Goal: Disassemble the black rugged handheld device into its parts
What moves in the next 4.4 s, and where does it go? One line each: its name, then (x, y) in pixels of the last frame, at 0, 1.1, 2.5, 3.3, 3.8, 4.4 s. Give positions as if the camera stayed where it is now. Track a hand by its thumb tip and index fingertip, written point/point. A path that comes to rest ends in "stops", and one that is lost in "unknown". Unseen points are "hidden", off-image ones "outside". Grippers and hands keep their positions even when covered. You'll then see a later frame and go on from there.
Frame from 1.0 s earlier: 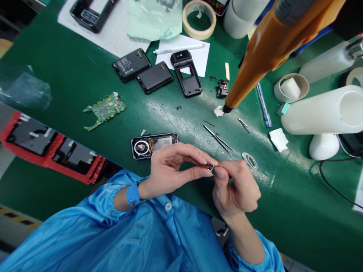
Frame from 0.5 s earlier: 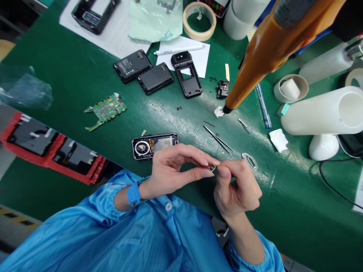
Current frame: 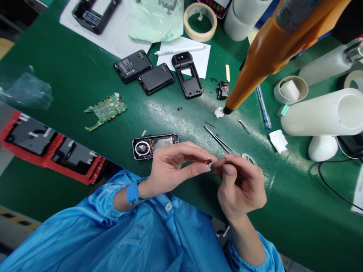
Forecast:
small black and silver component: (209, 163) (198, 160) (162, 196) (154, 200) (146, 215) (127, 250)
black-handled metal tweezers: hidden hidden (221, 239) (217, 231) (216, 259) (195, 246)
left hand: (213, 169)/(214, 158) (202, 165)/(201, 159) (165, 198)/(164, 194) (155, 203)/(157, 198) (143, 220)/(148, 212) (123, 261)/(125, 250)
right hand: (227, 163)/(225, 156) (236, 183)/(230, 189) (208, 210)/(213, 207) (199, 209)/(204, 218) (194, 220)/(197, 236) (177, 220)/(184, 228)

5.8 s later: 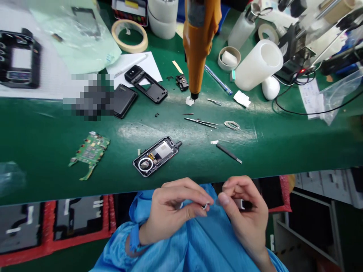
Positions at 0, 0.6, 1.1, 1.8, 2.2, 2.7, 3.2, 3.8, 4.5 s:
small black and silver component: (206, 206) (191, 197) (186, 199) (161, 206) (163, 205) (164, 204) stops
black-handled metal tweezers: (244, 204) (200, 218) (198, 217) (193, 214) (192, 212) stops
left hand: (211, 213)/(213, 204) (199, 202)/(194, 195) (193, 207)/(188, 194) (171, 215)/(166, 202) (174, 211)/(165, 202) (175, 213)/(167, 202) (175, 210)/(168, 202) (171, 208)/(167, 201) (169, 210)/(164, 199)
right hand: (220, 190)/(222, 190) (210, 195)/(195, 208) (217, 200)/(205, 204) (174, 199)/(166, 208) (173, 198)/(164, 206) (173, 196)/(163, 206) (171, 196)/(164, 204) (171, 196)/(167, 205) (171, 197)/(164, 208)

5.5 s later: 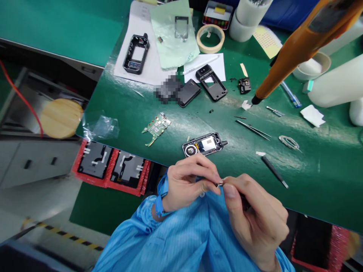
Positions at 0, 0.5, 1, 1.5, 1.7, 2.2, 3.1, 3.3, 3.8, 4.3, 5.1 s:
small black and silver component: (219, 184) (218, 184) (218, 185) (218, 185) (219, 185) (220, 184) (226, 177) (225, 174) (225, 177) (225, 191) (219, 197)
black-handled metal tweezers: (245, 203) (243, 202) (241, 203) (241, 204) (242, 204) (244, 201) (273, 223) (268, 221) (271, 217) (267, 223) hidden
left hand: (228, 194)/(223, 183) (227, 191)/(222, 182) (228, 192)/(223, 183) (228, 194)/(223, 185) (228, 193)/(224, 185) (231, 195)/(227, 181) (234, 179)/(233, 176) (232, 175)/(228, 174) (232, 181)/(233, 178) (235, 212)/(230, 189) (225, 213)/(225, 195)
right hand: (222, 183)/(219, 190) (221, 183)/(218, 190) (221, 185)/(217, 191) (221, 184)/(217, 191) (222, 185)/(216, 190) (224, 185)/(220, 193) (266, 219)/(259, 221) (260, 215)/(261, 225) (252, 209)/(256, 219) (250, 203)/(236, 203) (225, 198)/(217, 202)

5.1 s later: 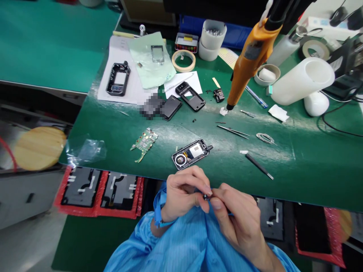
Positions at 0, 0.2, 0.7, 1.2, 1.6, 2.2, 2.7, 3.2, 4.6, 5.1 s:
small black and silver component: (206, 197) (206, 199) (204, 199) (204, 201) (204, 203) (207, 203) (209, 196) (212, 190) (208, 188) (208, 188)
black-handled metal tweezers: hidden hidden hidden hidden hidden hidden (238, 207) (254, 198) (219, 191) (219, 189)
left hand: (211, 210)/(210, 194) (211, 212)/(210, 195) (210, 212)/(208, 195) (211, 218)/(207, 198) (212, 219)/(210, 200) (213, 219)/(212, 197) (214, 215)/(213, 192) (216, 206)/(213, 185) (217, 203)/(211, 186) (215, 203)/(209, 187)
right hand: (212, 197)/(206, 203) (215, 199)/(206, 201) (212, 199)/(203, 201) (210, 201)/(203, 207) (211, 202)/(205, 207) (212, 202)/(209, 212) (222, 208)/(224, 215) (255, 196)/(235, 190) (219, 192)/(211, 171) (219, 189)/(211, 167)

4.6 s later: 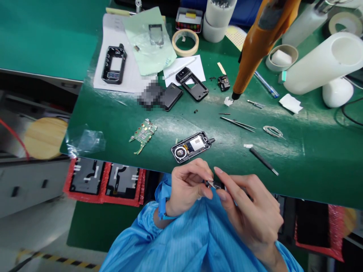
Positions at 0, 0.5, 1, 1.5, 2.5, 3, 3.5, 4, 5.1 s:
small black and silver component: (208, 184) (207, 183) (208, 182) (212, 180) (213, 179) (212, 178) (211, 175) stops
black-handled metal tweezers: (220, 187) (219, 185) (220, 182) (223, 183) (223, 182) (225, 180) (224, 181) (224, 180) (223, 178)
left hand: (216, 201)/(211, 182) (215, 200)/(209, 182) (215, 195)/(209, 183) (216, 193)/(213, 179) (217, 189)/(214, 177) (217, 188)/(214, 180) (216, 183)/(216, 174) stops
right hand: (220, 188)/(212, 166) (220, 185)/(211, 162) (221, 183)/(213, 161) (222, 184)/(215, 166) (224, 182)/(217, 165) (224, 179)/(218, 165) (225, 179)/(221, 160) (225, 179)/(217, 161) (225, 177)/(220, 160)

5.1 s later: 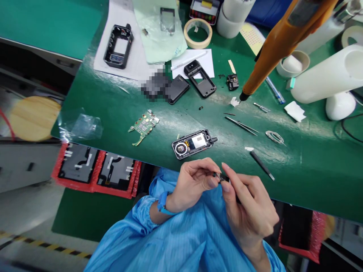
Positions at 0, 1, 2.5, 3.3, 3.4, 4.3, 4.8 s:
small black and silver component: (215, 175) (217, 175) (218, 173) (219, 173) (219, 172) (223, 173) (225, 173)
black-handled metal tweezers: (226, 179) (229, 181) (228, 177) (228, 177) (228, 176) (232, 178) (234, 178)
left hand: (222, 183)/(218, 174) (221, 180)/(221, 173) (219, 177)/(221, 174) (221, 176)/(221, 173) (222, 176)/(221, 172) (228, 176)/(228, 173) (228, 175)/(229, 173)
right hand: (226, 179)/(226, 161) (228, 180)/(225, 162) (228, 177)/(224, 161) (228, 176)/(226, 157) (228, 175)/(226, 158) (235, 175)/(228, 167) (237, 177)/(228, 169)

